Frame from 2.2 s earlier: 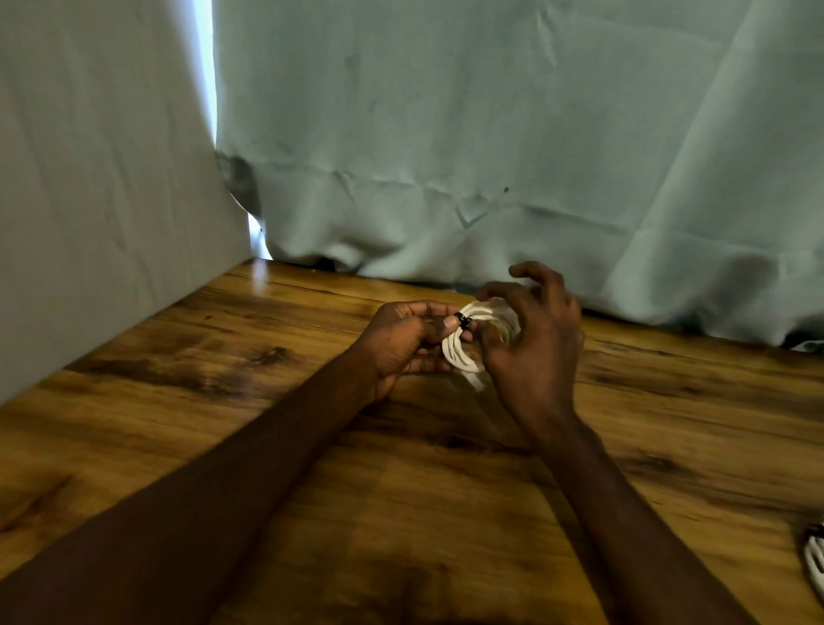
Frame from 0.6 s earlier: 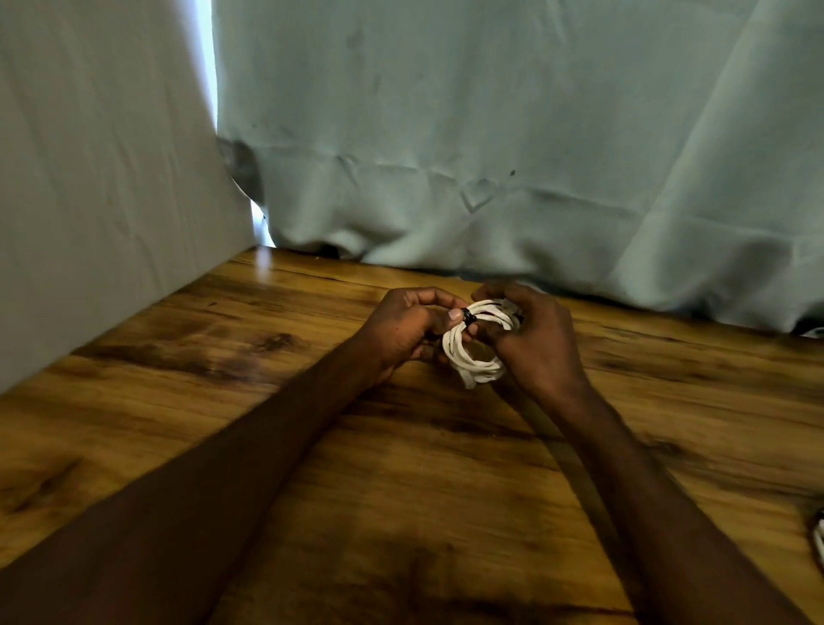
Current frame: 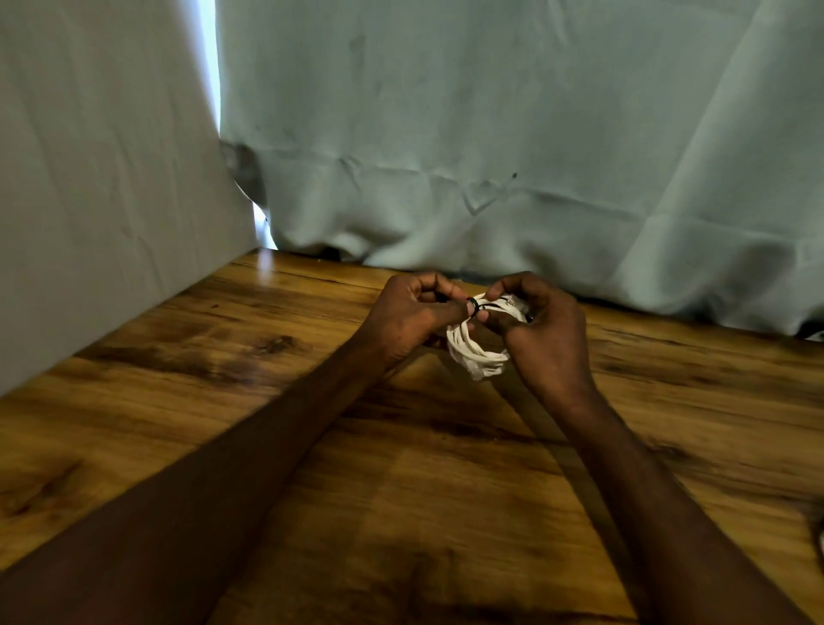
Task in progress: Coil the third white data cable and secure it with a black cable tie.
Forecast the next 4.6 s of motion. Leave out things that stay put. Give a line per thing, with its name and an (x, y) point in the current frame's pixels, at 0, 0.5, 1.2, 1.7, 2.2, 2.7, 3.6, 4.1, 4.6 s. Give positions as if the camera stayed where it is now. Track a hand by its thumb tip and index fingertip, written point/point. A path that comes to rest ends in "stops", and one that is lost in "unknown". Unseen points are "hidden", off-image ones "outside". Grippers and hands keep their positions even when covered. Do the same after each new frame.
coiled white cable with black tie: (483, 336) (478, 328) (471, 326) (469, 327) (470, 326) (478, 326) (480, 335) (469, 324) (476, 322)
left hand: (467, 311)/(460, 308) (469, 307)/(465, 292) (463, 303)/(463, 293) (459, 302)/(459, 293) (461, 302)/(462, 293) (462, 304)/(462, 295) (462, 307)/(465, 297) (458, 302)/(461, 293) (464, 314)/(464, 288)
right hand: (475, 321)/(488, 298) (488, 311)/(483, 285) (481, 315)/(482, 294) (476, 314)/(477, 293) (476, 314)/(477, 294) (485, 310)/(484, 286) (475, 310)/(482, 290) (469, 316)/(474, 300) (483, 306)/(477, 288)

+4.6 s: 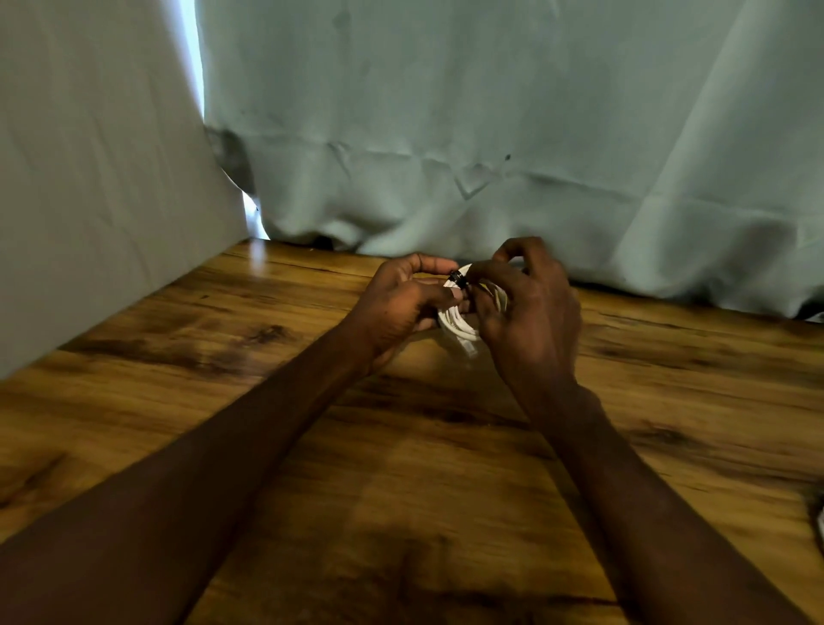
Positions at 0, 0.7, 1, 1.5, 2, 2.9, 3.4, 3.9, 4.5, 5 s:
coiled white cable with black tie: (469, 307) (460, 327) (459, 330) (457, 335) (440, 332) (436, 339) (433, 343) (450, 342) (471, 316) (475, 297)
left hand: (457, 299)/(456, 272) (451, 308)/(458, 292) (450, 309)/(455, 295) (452, 313)/(456, 303) (431, 312)/(437, 304) (440, 311)/(425, 302) (436, 315)/(428, 311) (445, 318)/(452, 309) (452, 318)/(452, 303) (452, 288)/(464, 271)
right hand: (475, 290)/(470, 272) (472, 303)/(466, 282) (472, 308)/(462, 290) (468, 309)/(464, 300) (453, 311)/(461, 302) (453, 313)/(458, 296) (447, 316)/(448, 301) (462, 318)/(460, 302) (492, 286)/(477, 289) (505, 275)/(503, 281)

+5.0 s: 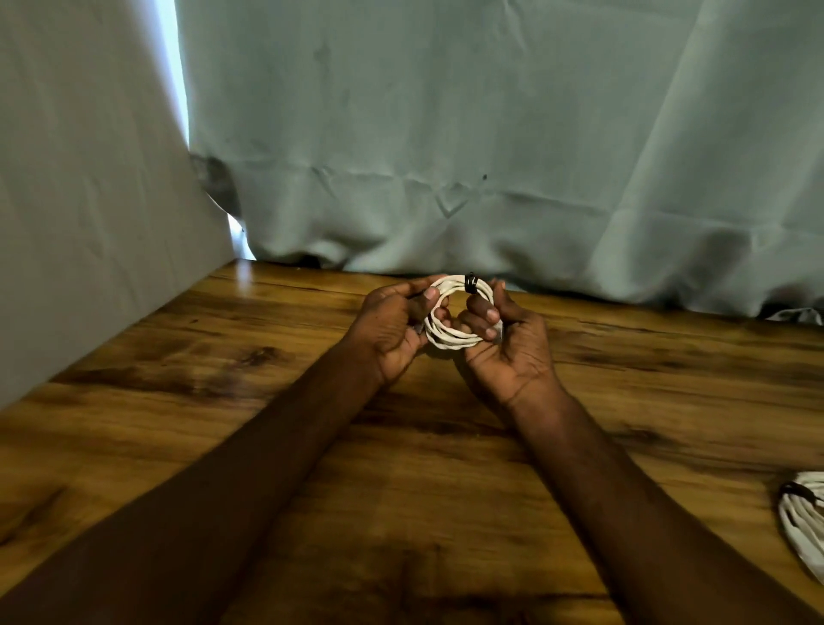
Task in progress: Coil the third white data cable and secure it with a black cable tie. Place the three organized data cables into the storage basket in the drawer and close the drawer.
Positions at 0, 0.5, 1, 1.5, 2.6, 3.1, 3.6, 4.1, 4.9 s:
coiled white cable with black tie: (460, 312) (500, 375) (753, 492) (713, 468) outside outside stops
loosely coiled white cable with black tie: (805, 521) (805, 521) (805, 521) (747, 475) outside outside stops
left hand: (437, 304)/(448, 288) (488, 345)/(487, 345) (706, 462)/(717, 457) (676, 452)/(672, 438) outside outside outside outside unknown
right hand: (487, 290)/(485, 297) (520, 323)/(507, 331) outside (791, 531)/(807, 520) outside outside outside unknown

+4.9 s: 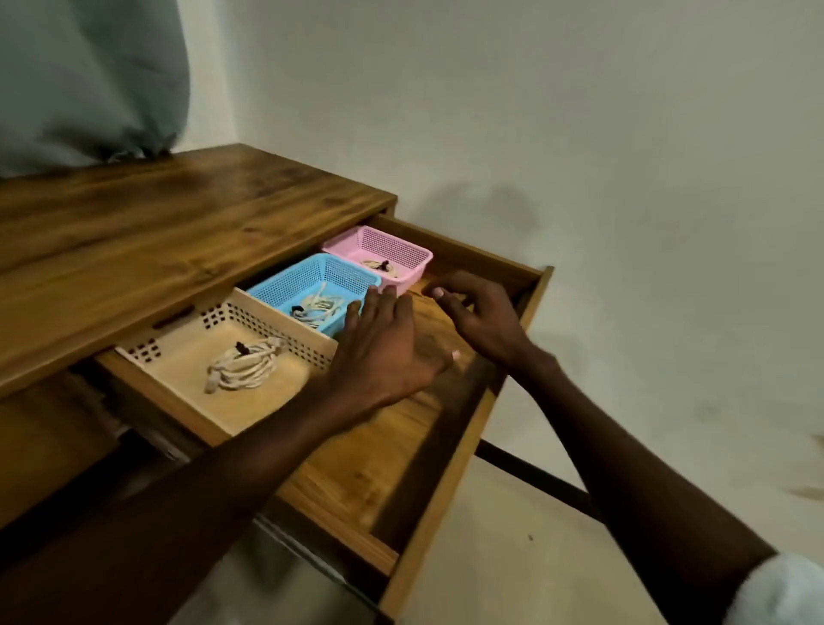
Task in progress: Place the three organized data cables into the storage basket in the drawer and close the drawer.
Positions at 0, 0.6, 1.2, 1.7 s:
wooden desk drawer: (373, 393) (367, 378) (296, 313) (267, 299)
left hand: (457, 350)/(407, 285) (469, 404)/(406, 303) (303, 315)/(224, 241) (240, 285)/(207, 266)
right hand: (437, 290)/(426, 288) (444, 299)/(430, 291) (274, 262)/(270, 228) (255, 277)/(248, 253)

